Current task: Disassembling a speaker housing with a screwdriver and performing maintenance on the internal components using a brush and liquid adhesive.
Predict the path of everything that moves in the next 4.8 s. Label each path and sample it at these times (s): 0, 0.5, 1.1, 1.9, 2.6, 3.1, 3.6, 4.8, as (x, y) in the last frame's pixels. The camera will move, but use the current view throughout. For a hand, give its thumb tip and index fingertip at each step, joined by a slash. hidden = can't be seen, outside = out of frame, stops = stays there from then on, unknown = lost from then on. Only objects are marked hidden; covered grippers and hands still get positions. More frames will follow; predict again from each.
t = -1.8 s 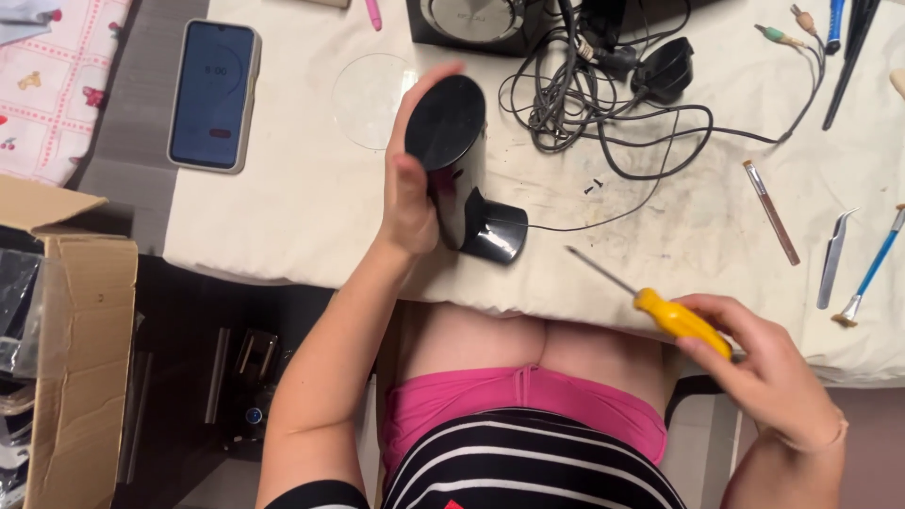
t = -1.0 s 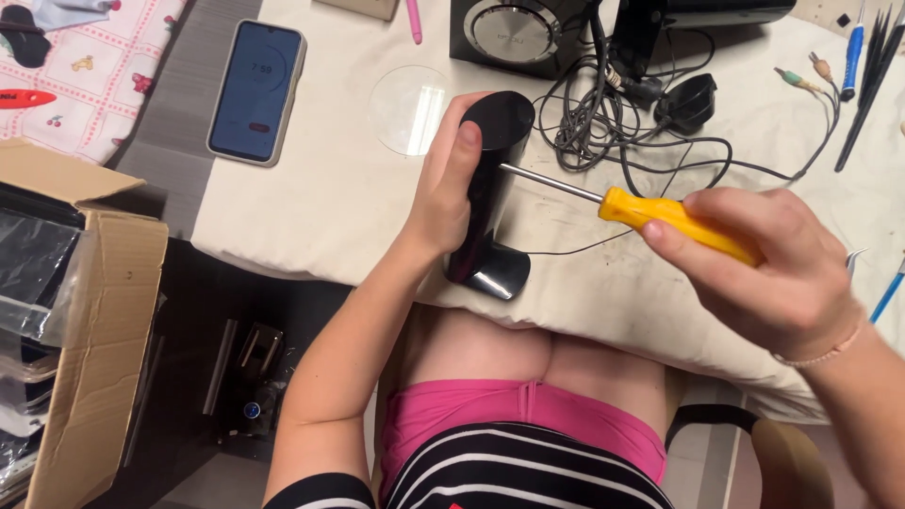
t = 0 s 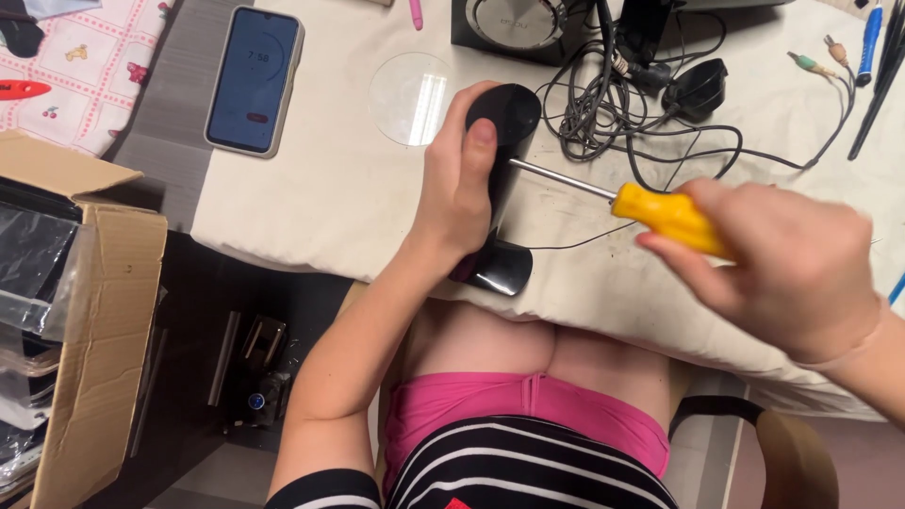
black tower speaker with curved base: (501, 189) (486, 195) (486, 186) (483, 176) (497, 194) (489, 201) (491, 193) (486, 184)
yellow-handled screwdriver: (635, 202) (637, 163) (629, 171) (633, 188) (623, 190) (634, 189) (638, 207) (636, 151)
left hand: (483, 122)/(506, 88) (509, 124)/(495, 85) (474, 115)/(487, 88) (520, 128)/(497, 96) (468, 141)/(496, 90) (526, 137)/(508, 98) (484, 129)/(502, 97) (460, 108)/(491, 82)
right hand: (646, 248)/(689, 193) (736, 170)/(700, 145) (704, 213)/(695, 182) (685, 233)/(680, 196) (672, 232)/(669, 177) (733, 154)/(698, 139) (675, 253)/(717, 211) (759, 132)/(718, 117)

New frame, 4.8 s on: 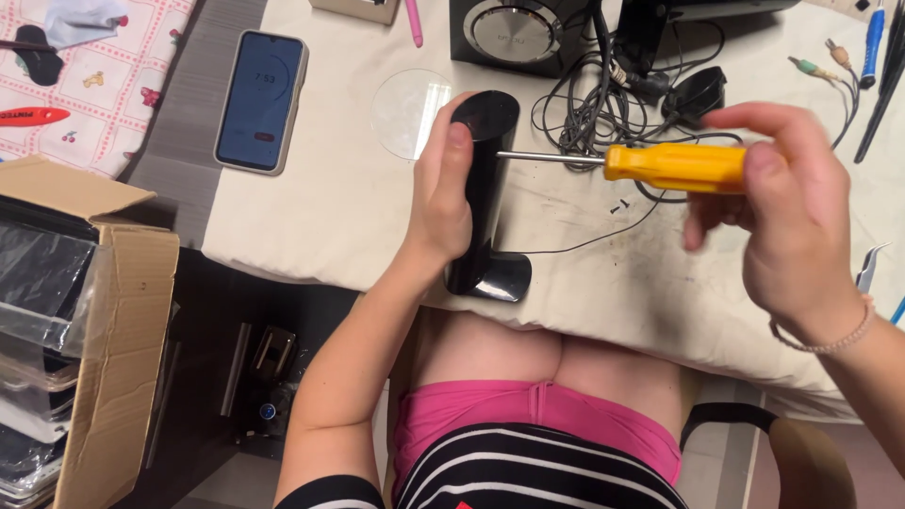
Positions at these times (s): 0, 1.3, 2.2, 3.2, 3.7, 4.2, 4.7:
black tower speaker with curved base: (484, 198) (483, 185) (480, 171) (468, 169) (457, 162) stops
yellow-handled screwdriver: (632, 163) (638, 191) (623, 202) (617, 189) (614, 178) (612, 191) (606, 189)
left hand: (456, 126)/(487, 98) (462, 136)/(484, 86) (460, 185)/(478, 93) (515, 170)/(470, 89) (496, 146)/(469, 88) (477, 169)/(470, 88) (493, 148)/(460, 84)
right hand: (752, 142)/(713, 127) (691, 212)/(713, 155) (672, 205)/(649, 210) (713, 181)/(668, 188) (686, 214)/(699, 164) (693, 225)/(671, 200) (749, 157)/(649, 205)

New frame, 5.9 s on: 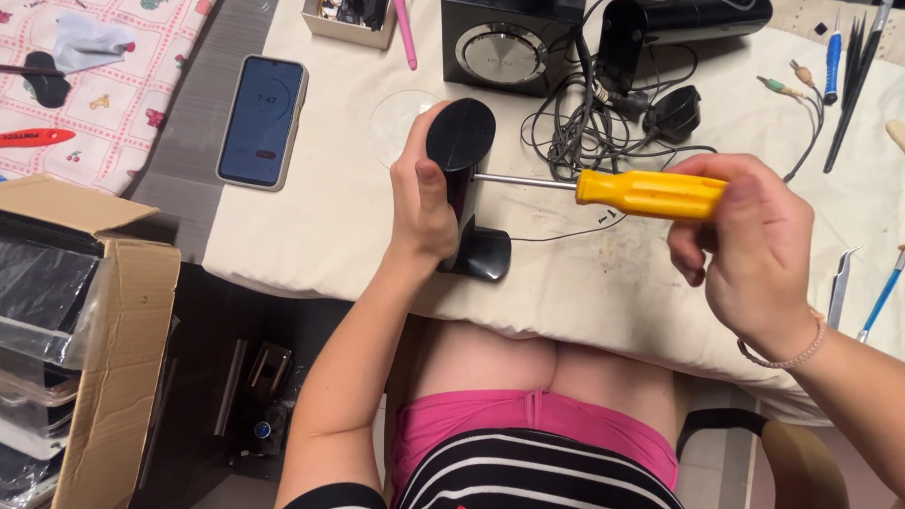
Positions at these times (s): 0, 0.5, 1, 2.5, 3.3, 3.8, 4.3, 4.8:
black tower speaker with curved base: (461, 191) (455, 188) (455, 185) (452, 182) (455, 187) (444, 177) (464, 181) (473, 195)
yellow-handled screwdriver: (601, 188) (597, 193) (598, 181) (602, 191) (581, 209) (580, 203) (609, 209) (599, 252)
left hand: (422, 165)/(463, 109) (415, 159)/(457, 104) (415, 157)/(452, 103) (402, 142)/(442, 97) (421, 147)/(442, 102) (483, 159)/(448, 105) (440, 191)/(461, 104) (457, 171)/(493, 145)
right hand: (739, 176)/(678, 178) (682, 192)/(665, 171) (692, 175)/(661, 161) (668, 183)/(643, 181) (611, 241)/(619, 198) (623, 221)/(610, 218) (679, 231)/(654, 203) (632, 288)/(636, 241)

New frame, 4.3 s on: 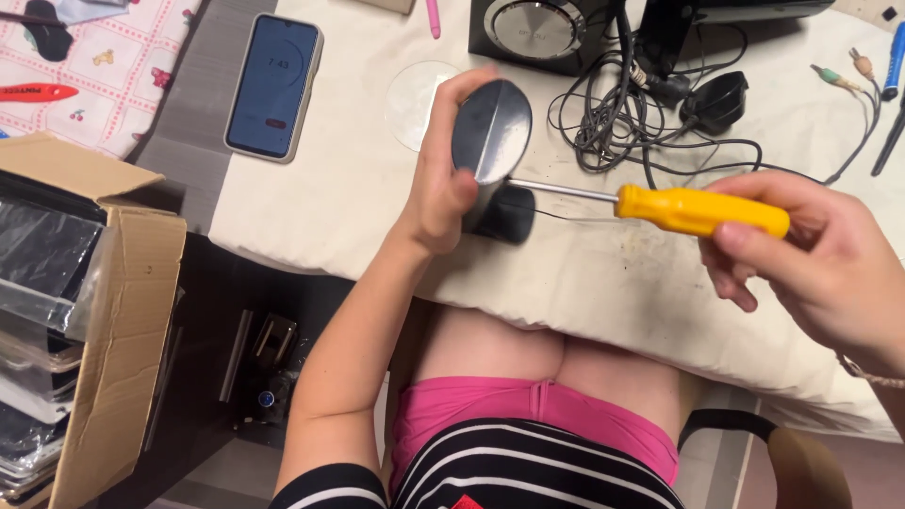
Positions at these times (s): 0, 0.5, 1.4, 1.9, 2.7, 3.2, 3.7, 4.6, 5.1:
black tower speaker with curved base: (491, 167) (500, 182) (503, 182) (474, 212) (470, 219) (478, 218) (474, 224) (476, 231) (479, 233)
yellow-handled screwdriver: (645, 204) (627, 249) (662, 237) (639, 165) (611, 174) (626, 185) (601, 206) (618, 197) (616, 217)
left hand: (466, 178)/(492, 79) (486, 156)/(525, 127) (529, 205)/(521, 117) (431, 83)/(494, 141) (454, 113)/(492, 136) (475, 88)/(499, 157) (481, 109)/(501, 157) (487, 124)/(498, 153) (497, 130)/(506, 155)
right hand: (722, 233)/(696, 200) (661, 290)/(670, 240) (733, 278)/(748, 218) (719, 190)/(726, 142) (649, 208)/(650, 157) (674, 213)/(671, 162) (659, 219)/(630, 210) (693, 199)/(638, 194) (632, 254)/(633, 207)

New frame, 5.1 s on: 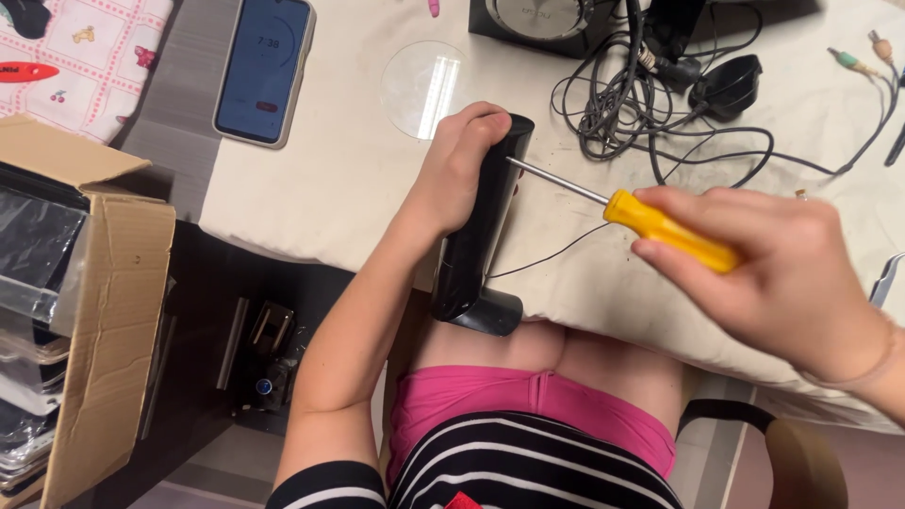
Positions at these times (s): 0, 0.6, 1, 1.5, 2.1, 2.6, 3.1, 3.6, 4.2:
black tower speaker with curved base: (481, 225) (480, 228) (480, 226) (476, 222) (482, 226) (487, 229) (481, 226) (482, 226) (465, 199)
yellow-handled screwdriver: (625, 211) (631, 208) (639, 184) (611, 195) (641, 186) (659, 183) (638, 186) (648, 191) (715, 214)
left hand: (501, 116)/(510, 144) (535, 148)/(527, 146) (524, 146)/(515, 135) (509, 119)/(502, 138) (471, 91)/(514, 156) (539, 156)/(526, 152) (513, 120)/(514, 138) (523, 132)/(516, 144) (430, 81)/(491, 99)
right hand: (641, 250)/(643, 200) (640, 221)/(647, 202) (747, 189)/(713, 164) (674, 250)/(688, 194) (702, 216)/(678, 173) (694, 223)/(745, 126) (711, 200)/(686, 214) (726, 208)/(722, 175) (769, 258)/(814, 218)

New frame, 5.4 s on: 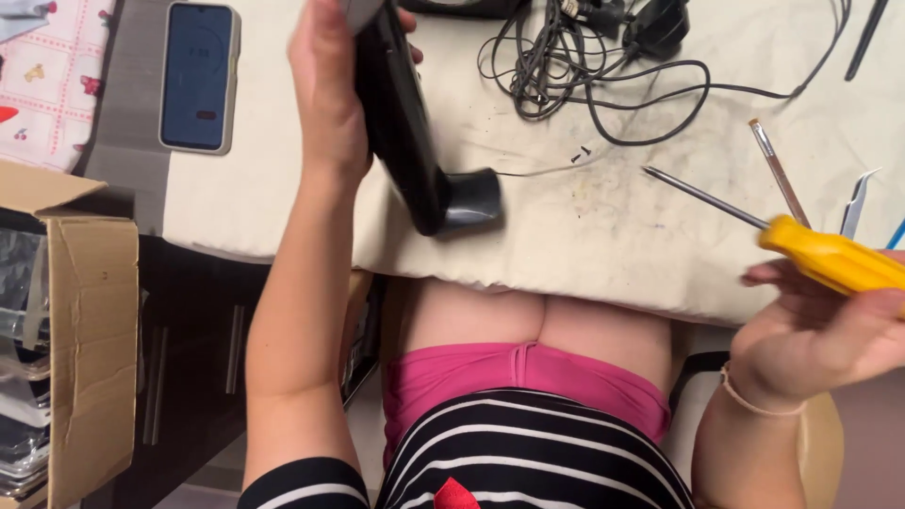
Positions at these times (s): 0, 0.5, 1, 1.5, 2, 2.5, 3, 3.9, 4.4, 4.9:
black tower speaker with curved base: (402, 120) (393, 142) (390, 161) (463, 135) (433, 118) (419, 120) (417, 119) (428, 131) (433, 137) (419, 127)
yellow-handled screwdriver: (795, 240) (553, 241) (533, 260) (536, 262) (524, 231) (524, 215) (502, 226) (532, 223) (532, 234) (529, 225)
left hand: (321, 3)/(378, 12) (311, 41)/(409, 62) (344, 106)/(333, 48) (431, 175)/(458, 158) (401, 137)/(435, 166) (399, 136)/(420, 162) (398, 127)/(434, 162) (440, 221)/(433, 153) (442, 224)/(437, 162) (429, 218)/(431, 160)
right hand: (896, 298)/(875, 252) (604, 253)/(625, 230) (568, 280)/(591, 252) (566, 290)/(595, 259) (554, 245)/(548, 237) (629, 186)/(577, 203) (564, 255)/(545, 228) (596, 227)/(593, 254) (587, 224)/(573, 238) (581, 252)/(600, 203)

